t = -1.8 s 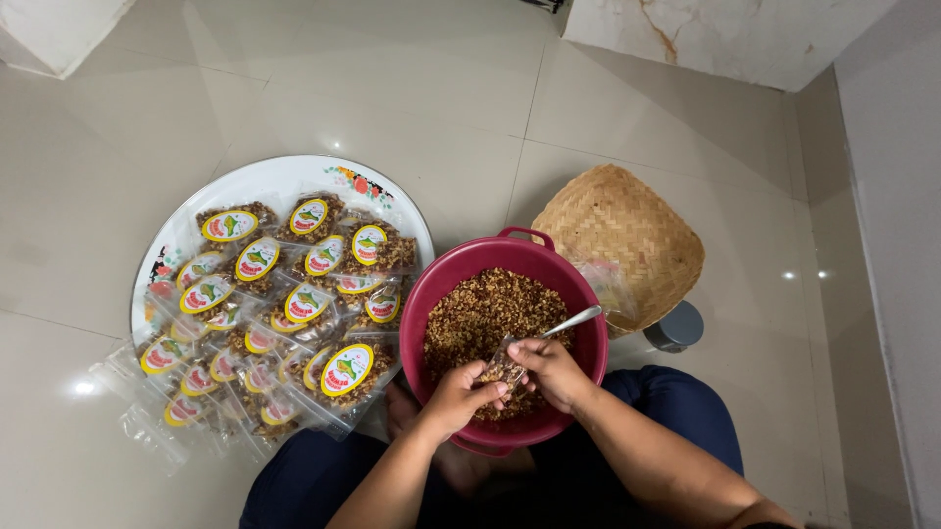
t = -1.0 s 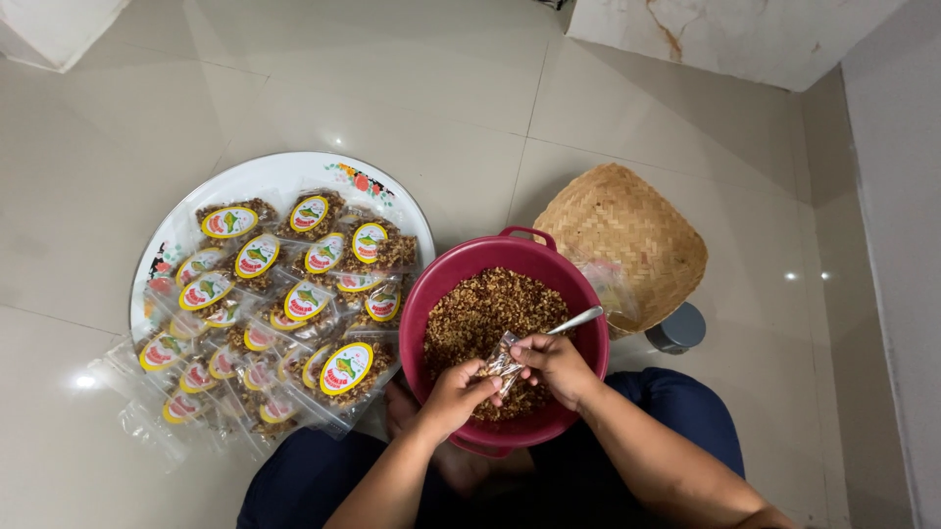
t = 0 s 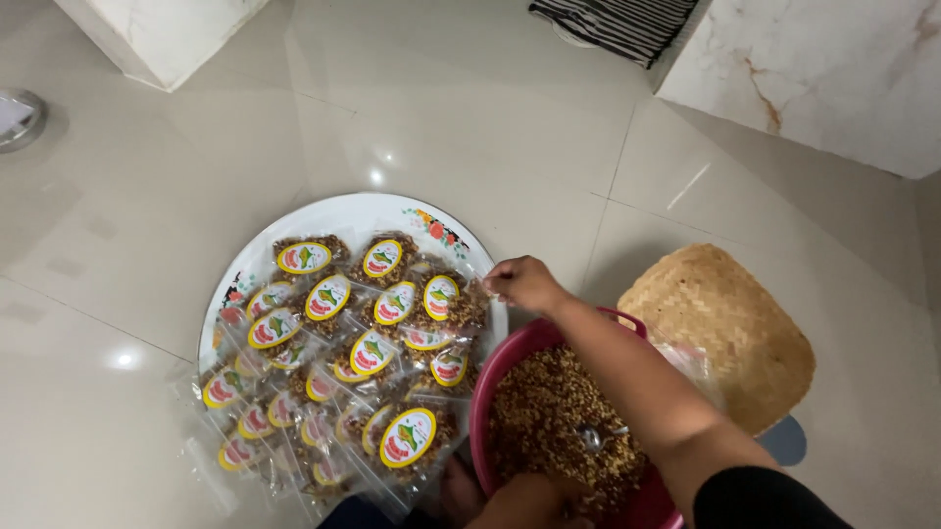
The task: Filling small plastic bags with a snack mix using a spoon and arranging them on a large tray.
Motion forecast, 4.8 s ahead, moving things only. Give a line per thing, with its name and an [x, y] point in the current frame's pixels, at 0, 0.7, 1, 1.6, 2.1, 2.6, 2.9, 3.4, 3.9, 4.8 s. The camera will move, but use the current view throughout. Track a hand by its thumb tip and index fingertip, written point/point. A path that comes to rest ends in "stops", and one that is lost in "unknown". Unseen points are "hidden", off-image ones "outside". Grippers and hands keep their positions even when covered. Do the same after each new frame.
small clear zip bag: hidden hidden hidden [712, 375] [715, 381] [674, 411] [594, 449] [587, 461] [571, 448] [570, 449]
left hand: outside/[584, 507] [576, 524]/[590, 494] [584, 517]/[589, 488] [592, 528]/[594, 498] [588, 520]/[591, 494] [587, 466]/[596, 445] [539, 439]/[546, 426] [567, 466]/[578, 469] [567, 464]/[566, 464] [578, 473]/[575, 475]
right hand: [488, 286]/[485, 285] [652, 276]/[644, 263] [681, 352]/[671, 367] [716, 419]/[707, 391] [729, 402]/[735, 383] [687, 424]/[688, 421] [610, 460]/[604, 453] [607, 467]/[595, 456] [610, 445]/[617, 439] [587, 462]/[575, 449]

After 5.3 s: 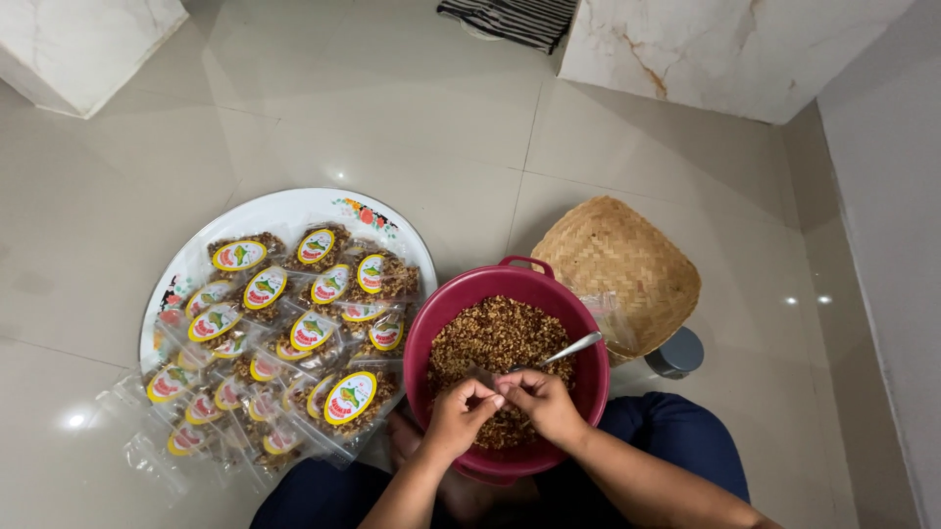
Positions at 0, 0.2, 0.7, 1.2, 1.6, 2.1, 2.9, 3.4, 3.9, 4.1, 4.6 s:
small clear zip bag: [493, 381] [490, 378] [493, 384] [496, 398] [490, 396] [496, 392] [503, 387] [496, 401] [494, 409] [492, 405] [490, 401]
left hand: [499, 404]/[493, 406] [495, 400]/[492, 400] [489, 407]/[487, 408] [489, 413]/[484, 413] [481, 406]/[480, 409] [497, 400]/[505, 383] [494, 400]/[490, 398] [501, 414]/[505, 384] [509, 432]/[507, 397] [508, 425]/[506, 389] [507, 418]/[503, 385]
right hand: [504, 390]/[496, 388] [506, 390]/[497, 384] [502, 406]/[503, 385] [513, 411]/[506, 402] [504, 419]/[494, 412] [504, 414]/[502, 408] [517, 387]/[516, 386] [512, 422]/[509, 422] [524, 424]/[502, 423] [518, 418]/[499, 409] [524, 409]/[502, 406]

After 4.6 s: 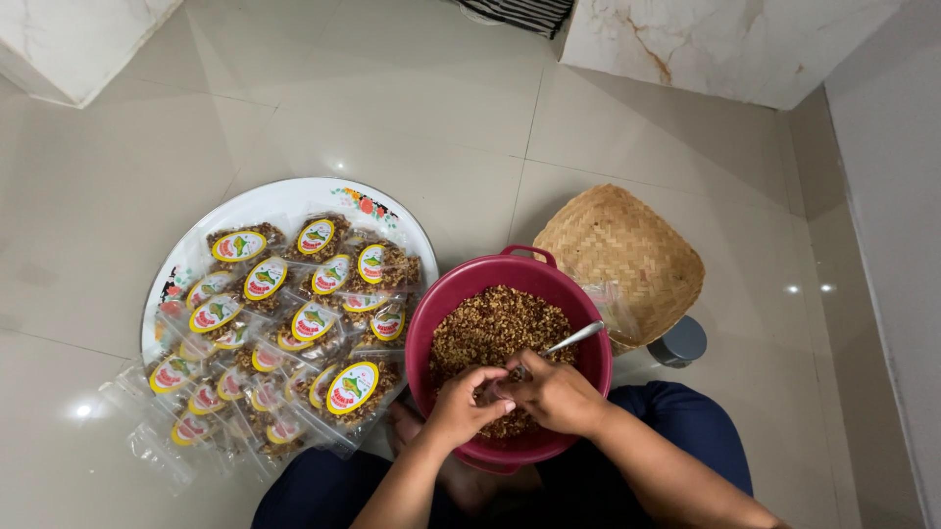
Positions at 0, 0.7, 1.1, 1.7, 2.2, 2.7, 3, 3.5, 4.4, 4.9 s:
small clear zip bag: [491, 391] [486, 387] [476, 383] [466, 376] [476, 383] stops
metal spoon: [560, 345] [560, 345] [551, 349] [546, 338] [540, 343] [569, 325] [568, 331] [563, 338] [551, 351] [573, 324]
left hand: [508, 408]/[504, 375] [504, 401]/[498, 373] [496, 392]/[489, 368] [491, 380]/[477, 356] [498, 393]/[487, 362] [496, 393]/[486, 358] [496, 393]/[485, 357] [497, 393]/[485, 357] [498, 394]/[491, 359] [496, 391]/[485, 351]
right hand: [525, 399]/[503, 396] [528, 370]/[514, 356] [583, 342]/[581, 319] [564, 317]/[568, 319] [564, 322]/[562, 325] [613, 304]/[612, 300] [612, 307]/[610, 302] [601, 313]/[601, 306] [575, 342]/[582, 325] [597, 311]/[603, 310]

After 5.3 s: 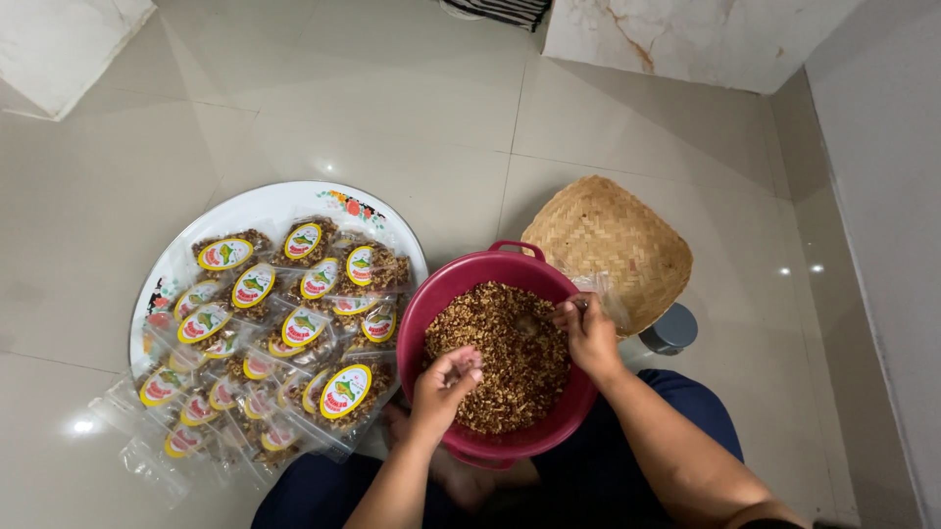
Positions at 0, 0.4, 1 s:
right hand: [566, 306]/[568, 304] [561, 308]/[560, 312] [592, 298]/[584, 296]

